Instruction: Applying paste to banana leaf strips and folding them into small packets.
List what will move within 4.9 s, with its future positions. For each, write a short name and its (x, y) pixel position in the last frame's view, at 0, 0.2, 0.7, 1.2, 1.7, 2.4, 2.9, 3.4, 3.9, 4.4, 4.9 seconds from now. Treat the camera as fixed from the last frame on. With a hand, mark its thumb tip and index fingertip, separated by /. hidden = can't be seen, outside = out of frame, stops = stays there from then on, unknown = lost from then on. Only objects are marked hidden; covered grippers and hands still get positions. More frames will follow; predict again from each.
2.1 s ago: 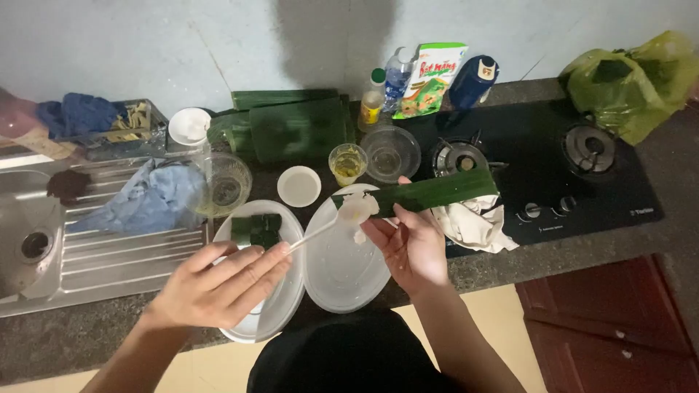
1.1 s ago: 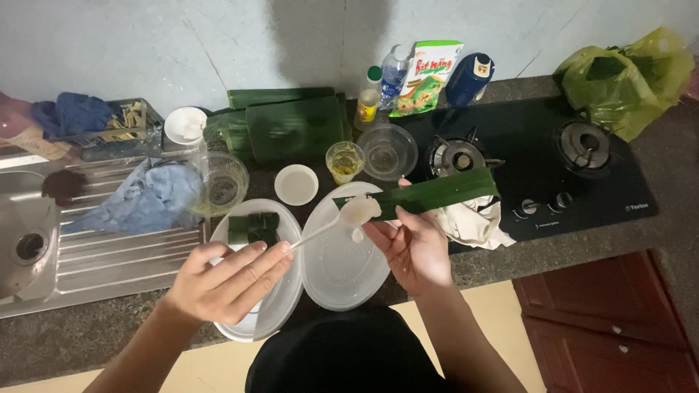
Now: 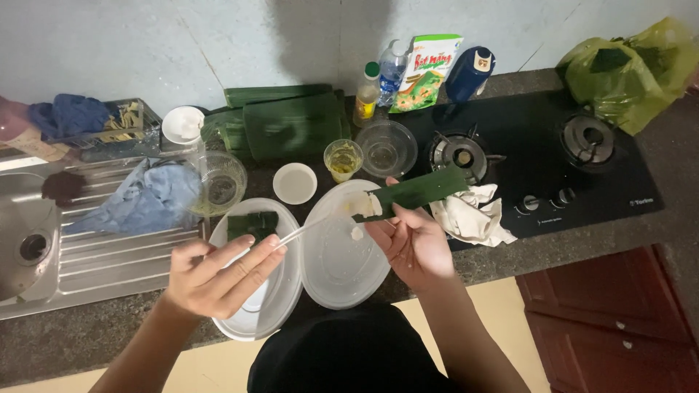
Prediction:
white plastic spoon: (310, 226) (302, 207) (301, 210) (299, 218) (306, 218) (304, 230) (300, 233) (255, 190) (321, 167) (333, 167) (333, 167)
banana leaf wrapper with paste: (406, 194) (403, 195) (397, 197) (388, 199) (388, 202) (383, 200) (379, 202) (378, 201) (409, 199) (398, 201) (375, 203)
left hand: (270, 249)/(280, 247) (249, 245)/(265, 243) (252, 236)/(256, 230) (251, 240)/(250, 240) (260, 233)/(260, 227) (255, 230)/(261, 225) (251, 231)/(258, 229) (220, 207)/(223, 202) (300, 185)/(299, 177) (315, 169)/(311, 161) (334, 195)/(353, 194)
right hand: (399, 206)/(390, 181) (399, 207)/(390, 181) (394, 216)/(381, 184) (387, 219)/(370, 191) (381, 229)/(370, 200) (371, 224)/(350, 218) (370, 223)/(351, 219) (370, 222)/(354, 209) (407, 211)/(388, 197) (397, 219)/(379, 212) (369, 215)/(367, 220)

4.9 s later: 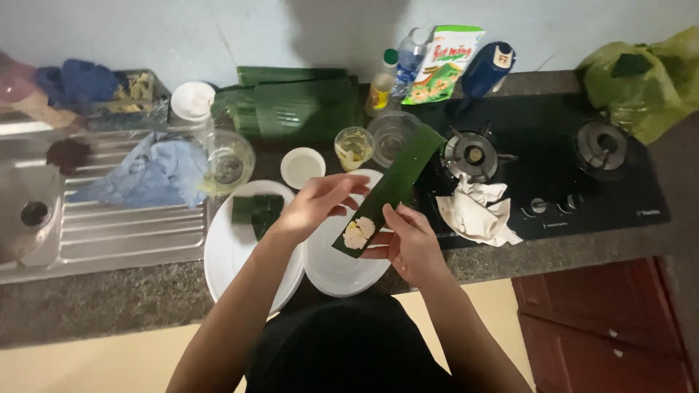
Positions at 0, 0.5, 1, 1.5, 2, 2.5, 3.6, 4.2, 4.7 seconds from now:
banana leaf wrapper with paste: (390, 190) (350, 224) (347, 220) (349, 251) (330, 262) (323, 268) (311, 275) stops
left hand: (350, 178)/(368, 179) (357, 201)/(351, 196) (338, 196)/(354, 188) (334, 224)/(359, 214) (332, 249)/(347, 240) (315, 245)/(337, 250) (329, 212)/(331, 217) (326, 214)/(330, 224) (330, 215)/(330, 226)
right hand: (384, 201)/(380, 207) (375, 208)/(352, 211) (364, 213)/(344, 213) (378, 201)/(345, 214) (369, 208)/(349, 207) (368, 212)/(357, 207) (345, 216)/(342, 222) (340, 217)/(341, 231) (344, 212)/(343, 229)

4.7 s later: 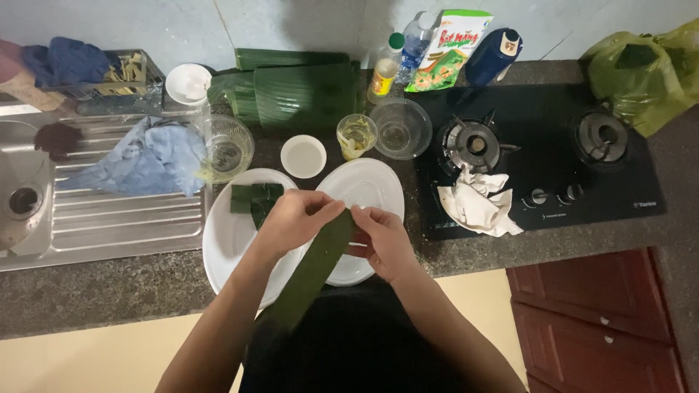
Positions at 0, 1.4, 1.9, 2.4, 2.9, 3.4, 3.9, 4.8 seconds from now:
banana leaf wrapper with paste: (313, 267) (266, 241) (263, 239) (262, 238) (266, 243) (320, 223) (351, 216) (351, 218)
left hand: (338, 206)/(338, 217) (253, 255)/(248, 247) (241, 260)/(240, 244) (241, 262)/(246, 248) (252, 249)/(257, 240) (308, 225)/(313, 216) (340, 217)/(339, 211) (344, 220)/(343, 216)
right hand: (351, 203)/(350, 221) (283, 227)/(287, 245) (268, 236)/(271, 243) (256, 241)/(281, 212) (273, 230)/(269, 223) (325, 220)/(325, 213) (350, 223)/(354, 203) (358, 226)/(362, 225)

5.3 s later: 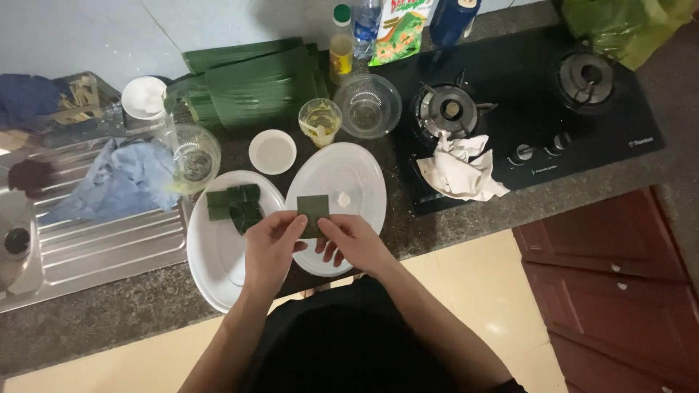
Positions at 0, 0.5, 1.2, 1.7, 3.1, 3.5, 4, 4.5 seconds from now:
banana leaf wrapper with paste: (313, 215) (312, 232) (323, 217) (335, 199) (499, 162) (503, 166) (483, 168) (475, 178)
left hand: (303, 217)/(304, 215) (300, 214)/(303, 219) (306, 206)/(312, 209) (342, 220)/(338, 231) (406, 229)/(403, 225) (405, 227)/(402, 223) (417, 220)/(411, 219) (406, 232)/(419, 217)
right hand: (318, 218)/(317, 241) (320, 234)/(326, 257) (336, 214)/(334, 238) (351, 203)/(346, 229) (508, 164)/(503, 178) (504, 172)/(508, 182) (482, 178)/(495, 188) (477, 188)/(490, 196)

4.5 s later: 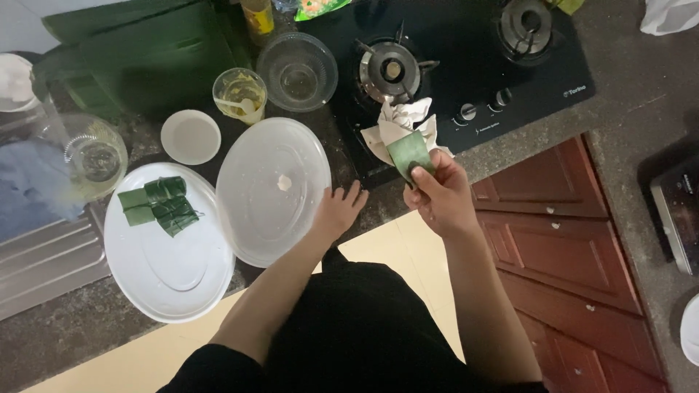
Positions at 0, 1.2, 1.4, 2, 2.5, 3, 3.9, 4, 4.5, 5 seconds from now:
banana leaf wrapper with paste: (411, 157) (418, 147) (411, 143) (442, 167) (453, 164) (437, 159) (310, 225) (297, 227) (238, 242) (253, 222)
thin banana leaf tie: hidden hidden hidden hidden hidden (358, 194) (309, 172) (300, 170) (235, 196) (178, 240)
left hand: (352, 209)/(364, 192) (338, 169)/(344, 179) (318, 147)/(320, 154) (344, 232)/(343, 221) (360, 215)/(359, 213) (354, 186)/(349, 176) (307, 188)/(316, 162) (296, 188)/(307, 158) (235, 195)/(245, 161) (180, 223)/(179, 204)
right hand: (413, 168)/(426, 176) (421, 158)/(439, 158) (415, 154)/(428, 157) (444, 178)/(458, 178) (456, 174)/(469, 178) (439, 169)/(452, 176) (319, 233)/(335, 233) (303, 233)/(326, 236) (239, 240)/(263, 242) (251, 218)/(265, 217)

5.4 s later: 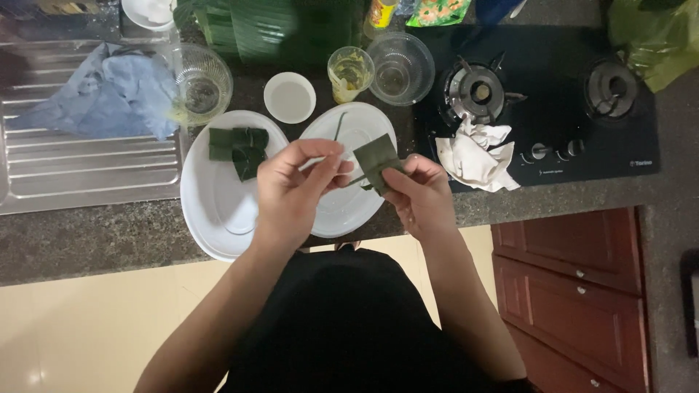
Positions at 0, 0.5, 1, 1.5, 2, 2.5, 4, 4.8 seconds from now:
banana leaf wrapper with paste: (379, 163) (351, 220) (357, 220) (348, 197) (356, 200) (345, 189) (353, 169) (364, 171)
thin banana leaf tie: (344, 169) (355, 189) (359, 195) (344, 174) (348, 177) (337, 172) (348, 169) (330, 160)
left hand: (336, 161)/(339, 147) (355, 184)/(358, 177) (361, 214)/(366, 184) (344, 195)/(341, 162) (350, 203)/(349, 167) (336, 185)/(329, 150) (341, 169)/(338, 149) (328, 174)/(315, 140)
right hand: (384, 174)/(396, 180) (352, 225)/(369, 226) (358, 218)/(362, 208) (371, 210)/(370, 194) (363, 203)/(357, 197) (363, 202)/(357, 212) (360, 182)/(373, 159) (376, 179)/(385, 155)

